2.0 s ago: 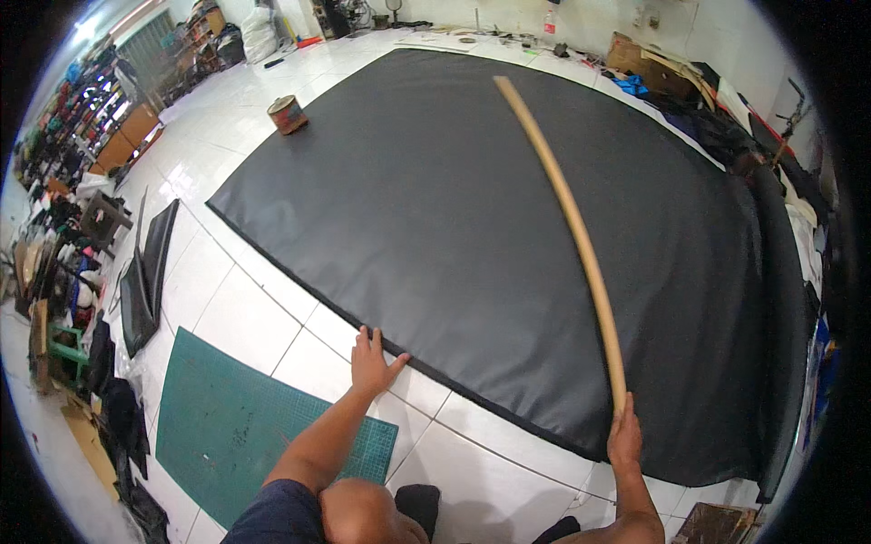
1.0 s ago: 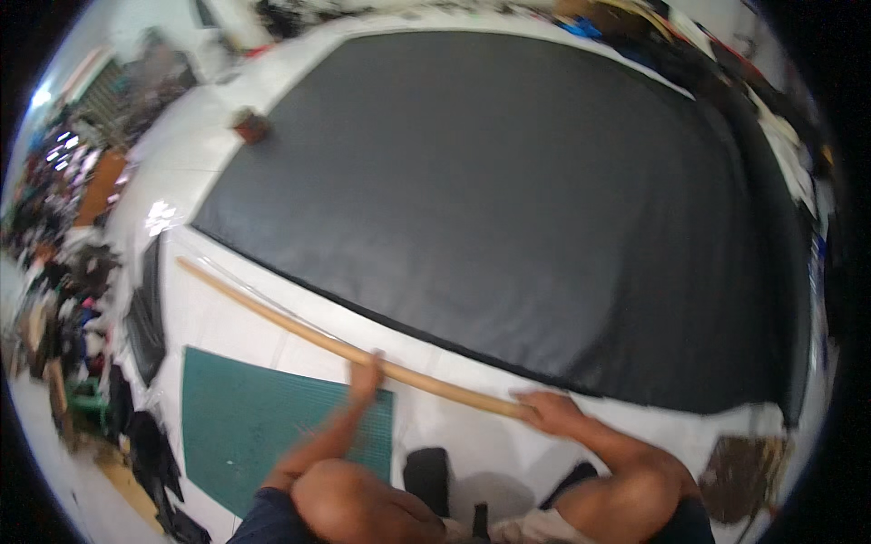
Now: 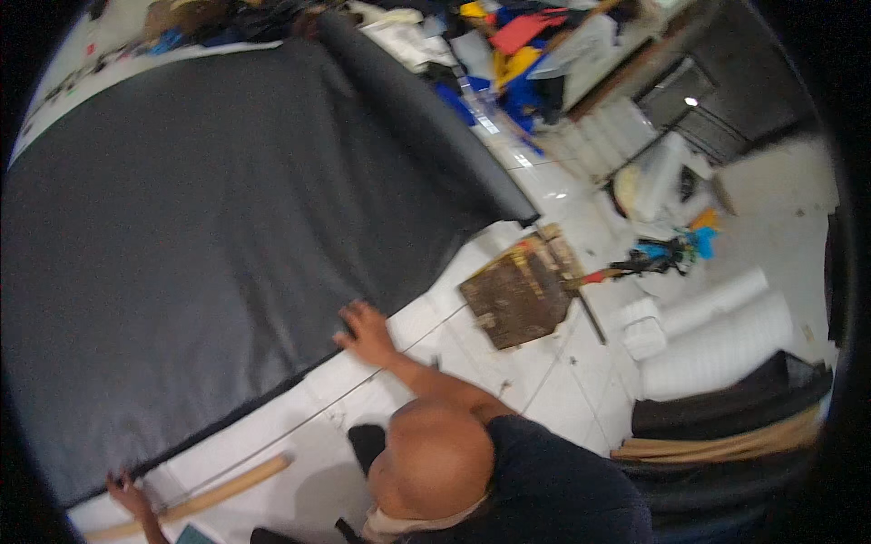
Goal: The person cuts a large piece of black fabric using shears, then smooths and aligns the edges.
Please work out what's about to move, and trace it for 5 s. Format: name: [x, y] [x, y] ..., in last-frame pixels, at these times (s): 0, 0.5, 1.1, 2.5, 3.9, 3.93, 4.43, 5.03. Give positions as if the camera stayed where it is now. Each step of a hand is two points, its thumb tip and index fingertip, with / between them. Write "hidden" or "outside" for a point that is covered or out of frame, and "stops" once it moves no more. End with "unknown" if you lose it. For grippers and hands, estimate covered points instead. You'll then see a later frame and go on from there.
large black-handled shears: [435, 364] [435, 364] [435, 364] [430, 401] [335, 415] [334, 415] [318, 397] [307, 380]
left hand: [119, 475]/[105, 467] [110, 466]/[110, 461] [119, 463]/[122, 462] [278, 412]/[270, 385] [302, 409]/[298, 382] [302, 410]/[298, 383] [311, 423]/[294, 388] [315, 426]/[297, 389]
right hand: [329, 340]/[333, 312] [354, 466]/[342, 450] [355, 454]/[356, 446] [425, 443]/[436, 437] [333, 443]/[347, 450] [333, 443]/[348, 449] [321, 430]/[334, 438] [303, 402]/[319, 412]

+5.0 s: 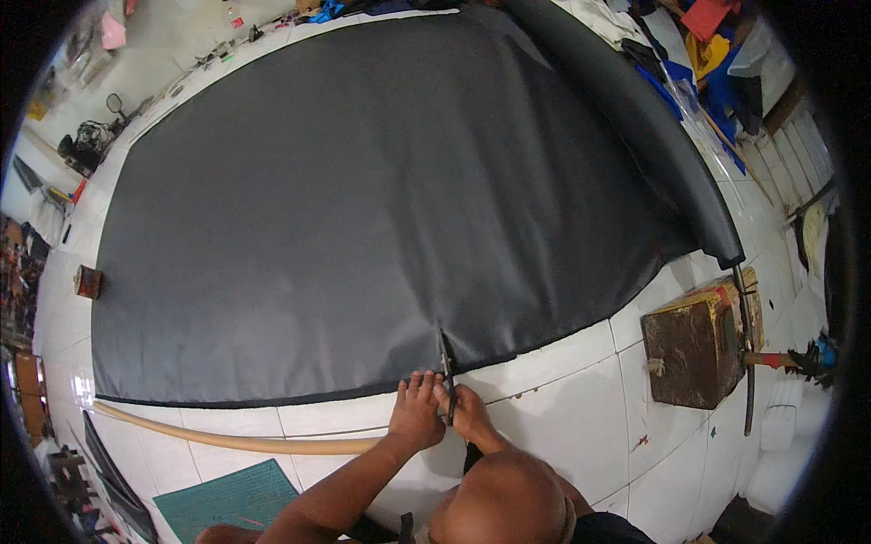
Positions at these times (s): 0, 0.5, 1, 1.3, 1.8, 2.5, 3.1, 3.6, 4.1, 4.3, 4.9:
large black-handled shears: [448, 374] [443, 344] [428, 310] [422, 260] [418, 252] [404, 192] [393, 152] [394, 149] [396, 145] [396, 143] [392, 132]
left hand: [439, 417]/[436, 375] [438, 422]/[435, 377] [433, 426]/[429, 376] [443, 424]/[436, 375] [456, 415]/[449, 375] [456, 421]/[452, 380] [452, 420]/[451, 380] [398, 214]/[371, 192] [408, 226]/[379, 194] [410, 227]/[380, 198] [416, 238]/[386, 216]
right hand: [438, 390]/[451, 402] [435, 365]/[444, 381] [417, 328]/[431, 352] [411, 276]/[422, 302] [411, 274]/[423, 299] [395, 200]/[405, 225] [382, 156]/[391, 174] [380, 162]/[392, 181] [385, 167]/[397, 184] stops

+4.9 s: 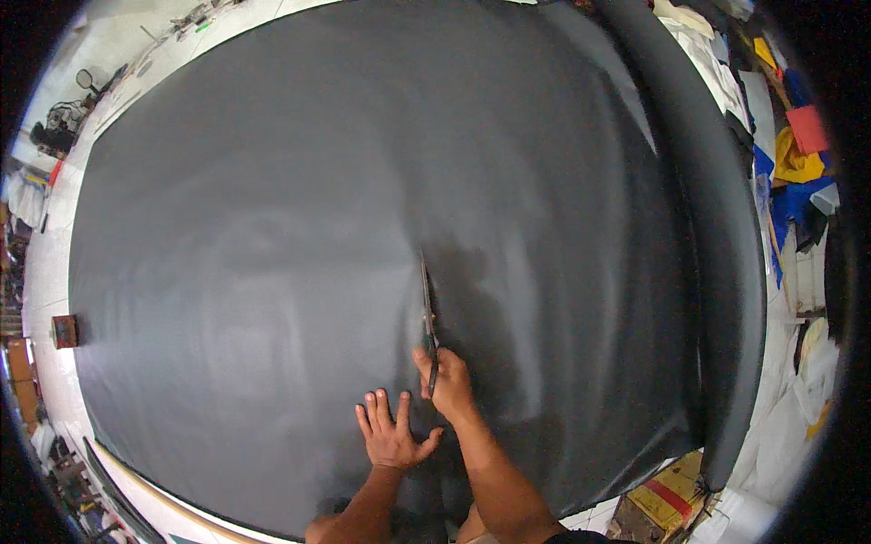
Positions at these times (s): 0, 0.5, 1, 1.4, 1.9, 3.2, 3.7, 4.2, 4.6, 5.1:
large black-handled shears: [430, 324] [412, 222] [389, 116] [401, 80] [382, 55] outside outside [556, 343] [546, 310] [605, 493]
left hand: [438, 430]/[404, 396] [437, 434]/[403, 400] [439, 438]/[405, 406] [375, 249]/[358, 234] [374, 170]/[350, 143] unknown
right hand: [416, 347]/[425, 370] [408, 270]/[421, 301] [391, 158]/[404, 191] [398, 160]/[410, 189] [397, 169]/[405, 200] [383, 19]/[392, 35] [396, 12]/[397, 31] [534, 372]/[563, 354] [513, 359]/[547, 345] [517, 401]/[535, 385]

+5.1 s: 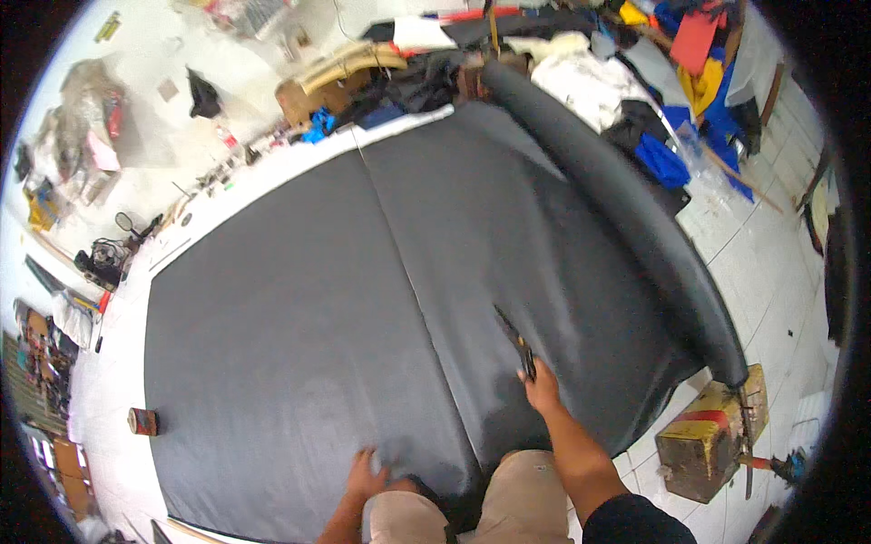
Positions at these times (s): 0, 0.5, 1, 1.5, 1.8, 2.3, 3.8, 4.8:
large black-handled shears: [519, 341] [620, 531] stops
black fabric sheet on a roll: [524, 272] [524, 272] [524, 272] [524, 272] [557, 281] [555, 261] [509, 194] [409, 182]
left hand: [388, 469]/[373, 447] outside [318, 509]/[314, 502] outside/[385, 538] outside outside outside outside
right hand: [519, 375]/[531, 362] [598, 536]/[610, 532] [595, 524]/[598, 523] [572, 471]/[578, 461] [540, 480]/[550, 456] [626, 413]/[623, 427] [384, 337]/[438, 327] [186, 401]/[201, 395]

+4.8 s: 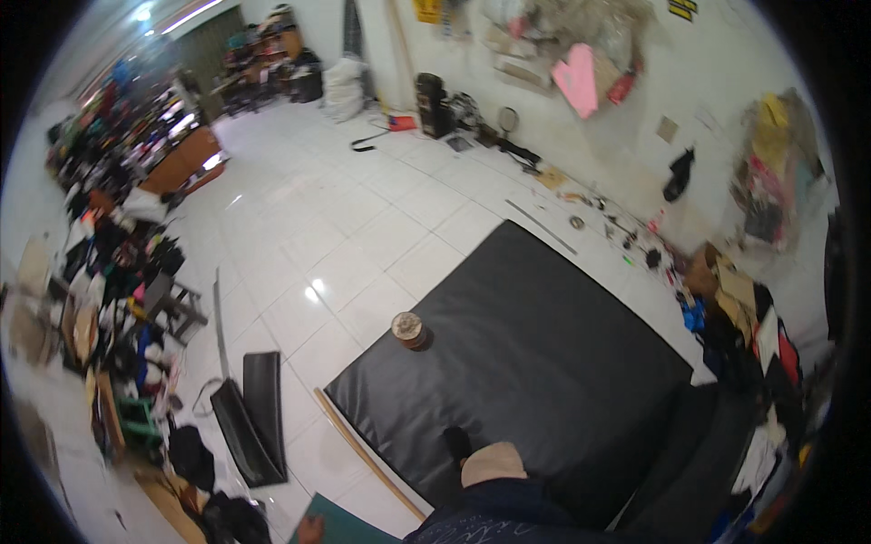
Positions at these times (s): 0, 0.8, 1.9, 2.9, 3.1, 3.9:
black fabric sheet on a roll: [694, 462] [592, 431] [490, 260] [466, 359] [479, 383] [506, 355]
left hand: [321, 515]/[322, 516] [246, 244]/[243, 245] [437, 165]/[439, 168] [463, 313]/[477, 324] [457, 317]/[469, 333] [480, 287]/[487, 293]
right hand: [614, 520]/[616, 518] [484, 405]/[489, 412] [372, 265]/[375, 272] [374, 383]/[379, 390] [388, 385]/[390, 392] [389, 375]/[397, 380]

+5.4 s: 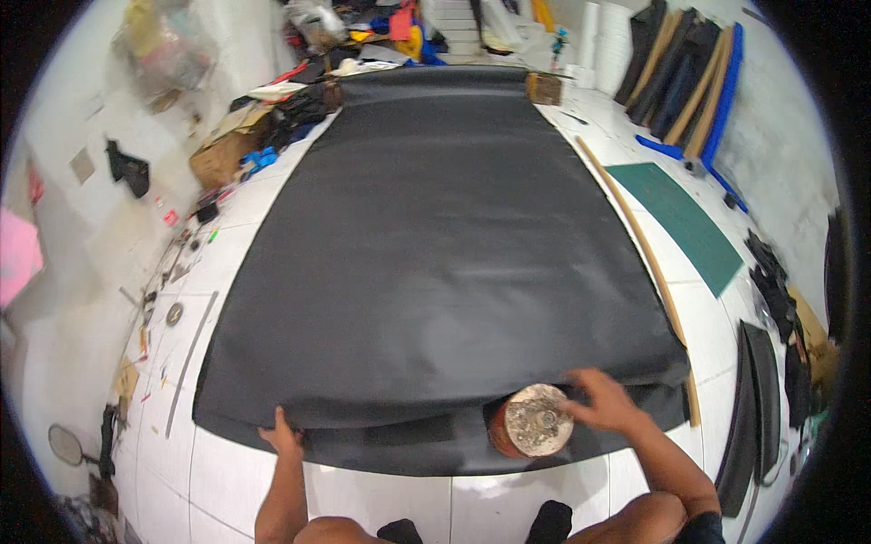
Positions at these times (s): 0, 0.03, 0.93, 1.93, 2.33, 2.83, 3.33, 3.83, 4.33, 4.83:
black fabric sheet on a roll: [435, 258] [432, 258] [482, 293] [530, 298] [519, 301] [526, 304] [519, 326] [509, 332] [510, 324] [465, 300]
round red tin can weight: [533, 422] [528, 421] [499, 505] [492, 519] stops
left hand: [278, 408]/[268, 422] [281, 412]/[280, 424] [343, 427]/[345, 432] [305, 431]/[306, 437] [298, 448]/[302, 451] [301, 446]/[308, 449] [276, 447]/[275, 447] [282, 452]/[278, 455] [283, 466]/[279, 452] [279, 458]/[279, 458]
right hand: [564, 411]/[569, 373] [547, 417]/[551, 382] [493, 520]/[493, 496] [677, 374]/[672, 381] [664, 406]/[670, 415] [669, 409]/[673, 415] [667, 408]/[671, 413] [670, 412]/[672, 416] [667, 412]/[669, 416] [597, 428]/[608, 414]

